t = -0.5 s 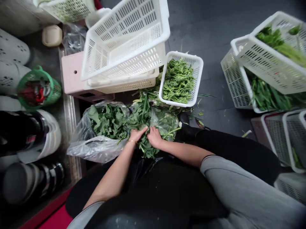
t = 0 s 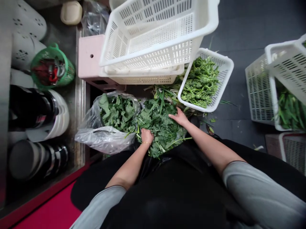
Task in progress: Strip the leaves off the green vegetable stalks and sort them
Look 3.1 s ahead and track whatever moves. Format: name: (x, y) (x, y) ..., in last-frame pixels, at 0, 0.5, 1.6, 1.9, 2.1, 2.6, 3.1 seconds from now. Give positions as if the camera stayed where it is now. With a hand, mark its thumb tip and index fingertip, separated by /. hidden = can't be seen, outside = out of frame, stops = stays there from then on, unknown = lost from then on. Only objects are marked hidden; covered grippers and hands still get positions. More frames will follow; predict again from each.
left hand: (151, 134)/(149, 133) (153, 131)/(152, 131) (166, 118)/(165, 118) (156, 116)/(158, 117) (147, 124)/(148, 126) (159, 127)/(154, 129) (163, 130)/(163, 129)

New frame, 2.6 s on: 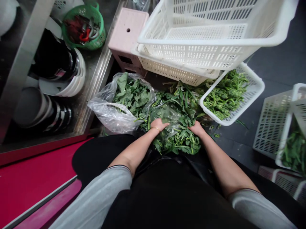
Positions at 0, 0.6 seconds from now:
pile of broad green leaves: (175, 127) (171, 122)
left hand: (169, 123)/(162, 123) (172, 127)/(172, 126)
right hand: (186, 125)/(185, 122) (173, 125)/(179, 122)

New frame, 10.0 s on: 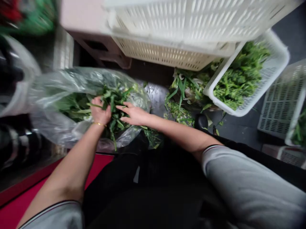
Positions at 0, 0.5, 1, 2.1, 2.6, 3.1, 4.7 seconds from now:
large clear plastic bag of leaves: (84, 107) (84, 107) (84, 107) (84, 107) (84, 107) (84, 107) (94, 121)
pile of broad green leaves: (115, 108) (118, 101) (122, 94) (122, 94) (122, 94) (122, 94) hidden
handful of green stalk scraps: (176, 114) (162, 129) (164, 132) (97, 102) (108, 99) (112, 98) hidden
right hand: (123, 120)/(119, 111) (162, 130)/(161, 121) (174, 138)/(173, 132) (107, 115)/(94, 95) (151, 141)/(143, 132) (168, 121)/(167, 122) (148, 100)/(148, 100)

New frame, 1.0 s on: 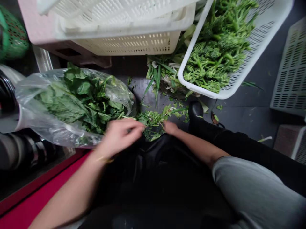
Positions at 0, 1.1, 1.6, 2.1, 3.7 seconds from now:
large clear plastic bag of leaves: (76, 107) (76, 107) (76, 107) (76, 107) (70, 123)
handful of green stalk scraps: (154, 123) (28, 111) (79, 102) (95, 99) hidden
right hand: (166, 127)/(165, 122) (71, 117)/(54, 102) (145, 133)/(137, 126) (153, 112)/(151, 113) (91, 98)/(97, 97)

